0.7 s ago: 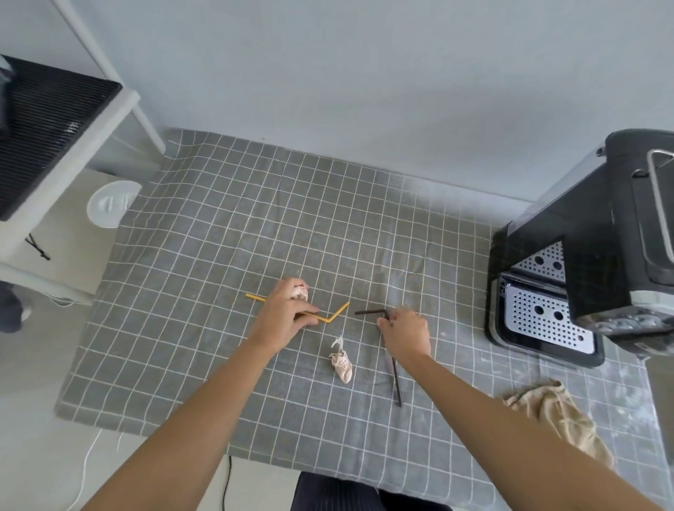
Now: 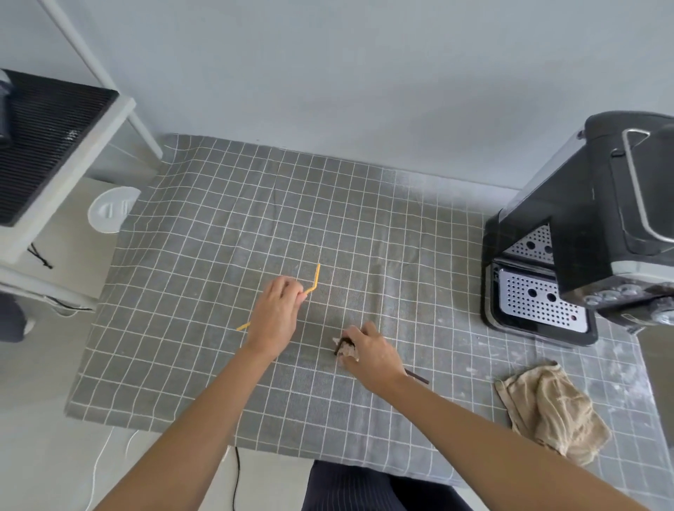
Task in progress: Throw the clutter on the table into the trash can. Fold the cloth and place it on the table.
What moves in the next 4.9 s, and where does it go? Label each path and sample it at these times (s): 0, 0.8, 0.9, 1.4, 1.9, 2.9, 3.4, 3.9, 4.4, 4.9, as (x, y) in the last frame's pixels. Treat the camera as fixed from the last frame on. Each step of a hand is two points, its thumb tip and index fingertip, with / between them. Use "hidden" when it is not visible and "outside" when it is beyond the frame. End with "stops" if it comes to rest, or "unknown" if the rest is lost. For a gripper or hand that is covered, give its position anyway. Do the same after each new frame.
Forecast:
yellow bendy straw: (305, 293) (618, 445) (672, 470) outside (657, 421) hidden hidden hidden hidden hidden
dark brown bendy straw: (411, 374) outside outside outside hidden hidden hidden hidden hidden hidden
crumpled paper wad: (347, 349) outside outside outside (666, 428) hidden hidden hidden hidden hidden
beige cloth: (552, 412) (552, 412) (552, 412) (552, 412) (552, 412) (562, 419) (666, 450) (605, 416) (505, 421) (514, 430)
left hand: (301, 291)/(297, 299) (662, 428)/(672, 433) outside outside outside/(653, 396) (556, 401)/(551, 368) (623, 444)/(606, 404) (493, 394)/(454, 397) (440, 469)/(438, 426) (572, 402)/(600, 386)
right hand: (342, 355)/(348, 336) outside outside outside outside (599, 436)/(603, 442) outside outside (618, 497)/(592, 479) (598, 481)/(604, 484)

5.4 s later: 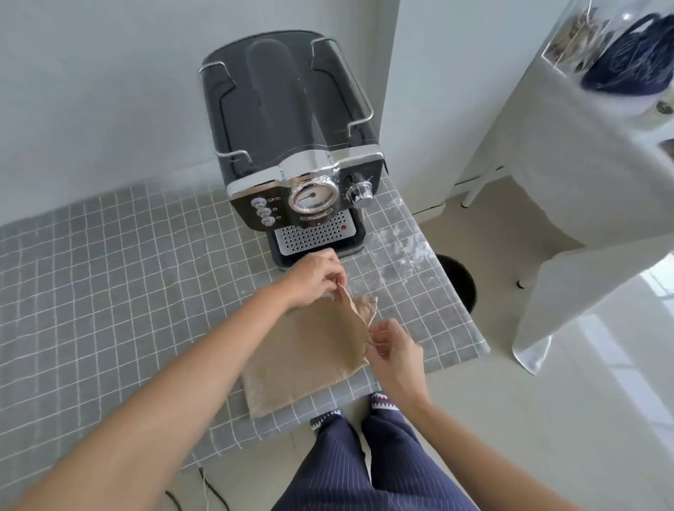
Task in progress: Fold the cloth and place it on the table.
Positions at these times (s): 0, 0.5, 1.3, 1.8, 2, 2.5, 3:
beige cloth: (306, 353) (289, 355) (288, 363) (330, 330) (366, 316) (401, 330) (387, 315)
left hand: (334, 287)/(341, 287) (229, 346)/(242, 336) (293, 340)/(294, 304) (306, 337)/(322, 310) (345, 314)/(353, 300) (405, 313)/(411, 311) (407, 324)/(392, 290)
right hand: (371, 347)/(370, 339) (270, 408)/(251, 398) (314, 377)/(316, 381) (360, 347)/(369, 353) (404, 329)/(401, 322) (462, 295)/(456, 291) (421, 310)/(417, 280)

